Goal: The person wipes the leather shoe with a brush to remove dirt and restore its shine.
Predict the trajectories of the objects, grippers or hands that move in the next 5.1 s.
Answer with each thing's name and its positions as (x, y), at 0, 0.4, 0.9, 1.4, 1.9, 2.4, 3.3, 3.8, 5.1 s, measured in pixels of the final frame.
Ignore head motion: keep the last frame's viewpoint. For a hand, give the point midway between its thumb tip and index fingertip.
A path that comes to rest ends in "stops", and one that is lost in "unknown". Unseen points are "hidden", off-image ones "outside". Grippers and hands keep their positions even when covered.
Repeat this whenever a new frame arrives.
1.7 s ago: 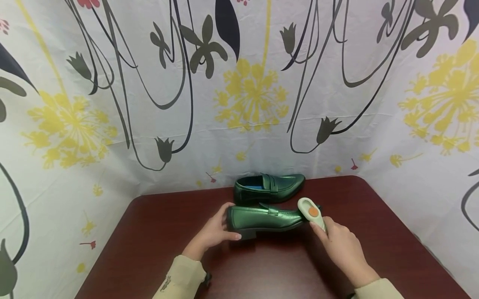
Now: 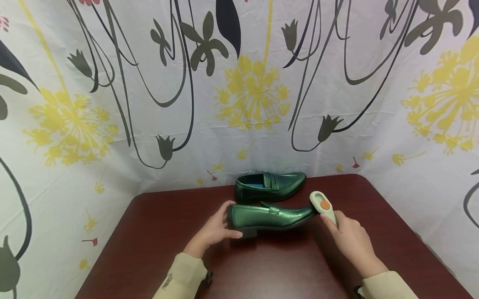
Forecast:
pale green brush with orange button: (324, 207) (323, 208) (321, 211) (314, 211) (306, 211) (301, 212) (290, 214) (283, 214) (254, 214)
right hand: (330, 217) (329, 219) (328, 221) (321, 221) (314, 221) (309, 222) (298, 225) (292, 226) (263, 226)

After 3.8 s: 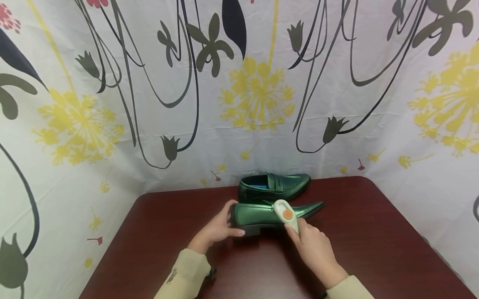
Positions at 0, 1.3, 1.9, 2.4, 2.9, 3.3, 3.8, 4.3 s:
pale green brush with orange button: (287, 216) (258, 215) (248, 215) (244, 218) (245, 223) (248, 225) (252, 226) (260, 227)
right hand: (296, 228) (267, 227) (258, 226) (255, 228) (256, 233) (259, 235) (264, 236) (272, 238)

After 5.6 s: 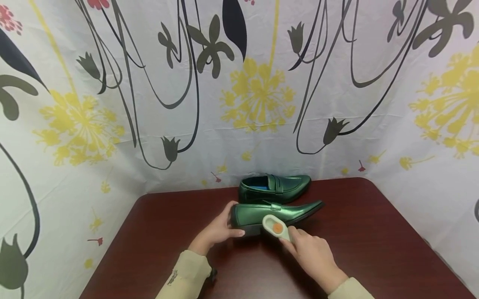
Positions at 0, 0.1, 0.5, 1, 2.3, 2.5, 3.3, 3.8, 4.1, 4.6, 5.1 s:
pale green brush with orange button: (277, 228) (278, 228) (283, 227) (289, 225) (315, 215) (322, 213) (332, 205) (325, 208) (320, 210) (312, 212) (305, 214)
right hand: (291, 239) (292, 238) (296, 239) (302, 237) (324, 226) (330, 223) (338, 216) (331, 220) (327, 221) (319, 223) (311, 224)

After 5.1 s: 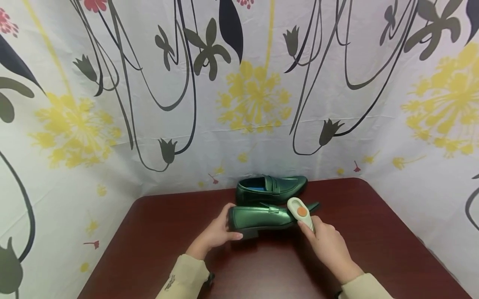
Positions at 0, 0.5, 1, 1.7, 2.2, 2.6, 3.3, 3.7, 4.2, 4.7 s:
pale green brush with orange button: (302, 213) (288, 214) (278, 214) (263, 216) (251, 217) (244, 217) (239, 223) (240, 227) (245, 229) (251, 230)
right hand: (308, 224) (295, 225) (286, 226) (273, 228) (261, 228) (254, 228) (250, 234) (252, 238) (256, 240) (263, 241)

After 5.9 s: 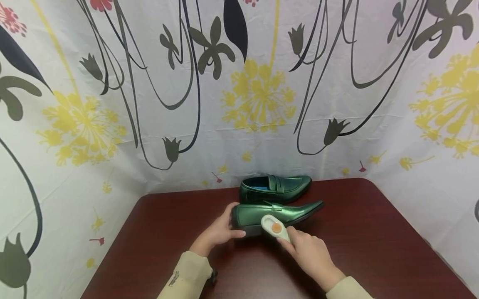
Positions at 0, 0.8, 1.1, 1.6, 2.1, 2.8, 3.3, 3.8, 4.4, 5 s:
pale green brush with orange button: (275, 228) (288, 225) (295, 223) (307, 217) (323, 211) (329, 204) (330, 200) (328, 203) (325, 207) (320, 208)
right hand: (289, 241) (300, 238) (304, 234) (317, 227) (329, 220) (336, 214) (336, 212) (334, 214) (331, 218) (326, 222)

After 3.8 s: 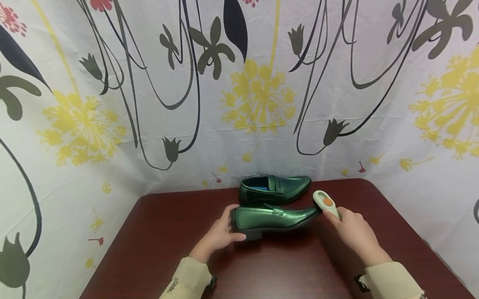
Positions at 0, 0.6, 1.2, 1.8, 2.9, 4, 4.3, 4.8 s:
pale green brush with orange button: (327, 203) (325, 207) (319, 209) (312, 212) (292, 213) (267, 214) (258, 215) (249, 216)
right hand: (333, 214) (330, 218) (326, 223) (317, 226) (300, 225) (277, 226) (268, 225) (258, 225)

